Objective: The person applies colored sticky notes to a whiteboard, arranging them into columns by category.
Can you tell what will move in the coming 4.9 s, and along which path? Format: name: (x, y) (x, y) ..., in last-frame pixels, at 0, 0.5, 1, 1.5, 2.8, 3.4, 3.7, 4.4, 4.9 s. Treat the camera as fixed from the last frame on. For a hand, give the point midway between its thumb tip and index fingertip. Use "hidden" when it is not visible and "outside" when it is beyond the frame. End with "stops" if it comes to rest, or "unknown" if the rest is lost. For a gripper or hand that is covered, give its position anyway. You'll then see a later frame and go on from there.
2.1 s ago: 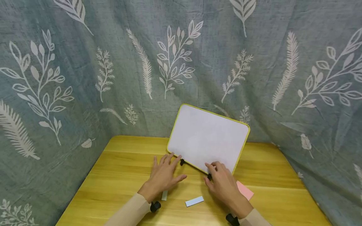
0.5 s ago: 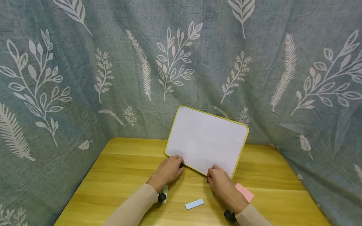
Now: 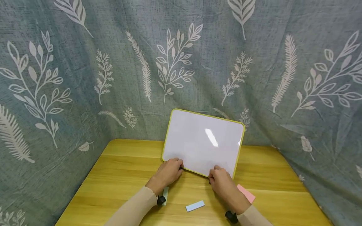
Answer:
yellow-framed whiteboard: (203, 143) (197, 143) (194, 144) stops
left hand: (187, 168) (186, 170) (185, 173) (185, 175) (180, 182) (172, 194) stops
right hand: (214, 175) (215, 174) (214, 173) (214, 174) (213, 176) (201, 178) (190, 182) (172, 195) (171, 198)

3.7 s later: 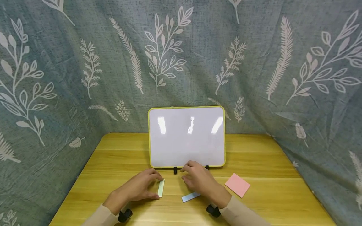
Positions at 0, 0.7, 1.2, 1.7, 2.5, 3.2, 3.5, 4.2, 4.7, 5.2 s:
light green sticky note strip: (161, 188) (161, 188) (161, 188) (162, 186) (162, 185) (162, 184) (162, 183) (164, 182) (166, 177) (170, 158)
right hand: (185, 173) (168, 187) (167, 190) (167, 190) (169, 185) (168, 185) (168, 184) (168, 176) (171, 166) (176, 152)

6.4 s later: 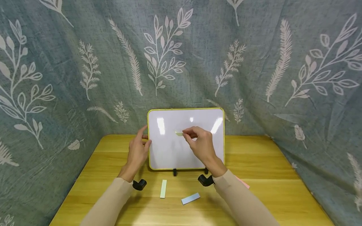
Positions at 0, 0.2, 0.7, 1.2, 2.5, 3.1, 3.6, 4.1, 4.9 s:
light green sticky note strip: (179, 134) (178, 132) (175, 130) (172, 123) (166, 119) (164, 119) (163, 119) (162, 119) (163, 122)
left hand: (155, 132) (154, 132) (156, 132) (157, 130) (162, 114) (162, 113) (162, 113) (164, 112) (166, 113)
right hand: (187, 132) (185, 131) (182, 128) (180, 124) (172, 123) (169, 123) (167, 123) (166, 123) (166, 126)

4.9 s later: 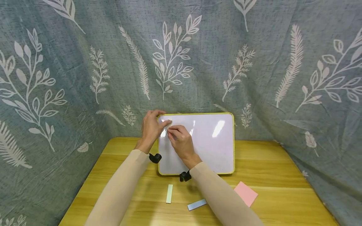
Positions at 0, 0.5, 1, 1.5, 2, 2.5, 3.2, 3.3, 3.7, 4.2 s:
left hand: (173, 117) (173, 117) (172, 116) (171, 116) (169, 120) (167, 125) (167, 150) (168, 154) (169, 167) (172, 191)
right hand: (172, 130) (173, 132) (173, 137) (176, 144) (179, 160) (181, 172) (176, 184) (176, 185) (174, 188) (172, 192)

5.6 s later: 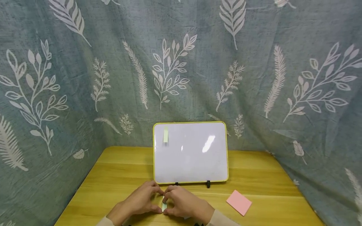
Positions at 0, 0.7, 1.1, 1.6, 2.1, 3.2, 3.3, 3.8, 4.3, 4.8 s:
light green sticky note strip: (165, 205) (164, 202) (164, 202) (164, 200) (165, 199) (165, 200) (165, 201) (166, 197) (168, 193) (170, 189)
right hand: (168, 204) (168, 201) (168, 201) (167, 200) (169, 192) (169, 195) (169, 195) (170, 190) (173, 184) (176, 179)

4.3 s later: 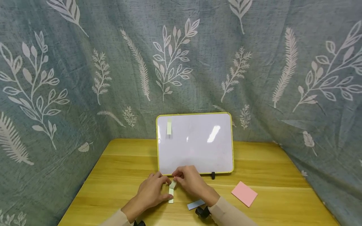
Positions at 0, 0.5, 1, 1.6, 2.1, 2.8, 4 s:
light green sticky note strip: (173, 185) (175, 180) (179, 171) (178, 161) (175, 154) (173, 148) (171, 142)
left hand: (177, 188) (176, 188) (177, 188) (177, 188) (177, 188) (170, 162) (165, 133)
right hand: (178, 176) (180, 171) (184, 164) (187, 158) (184, 155) (181, 152) (177, 146)

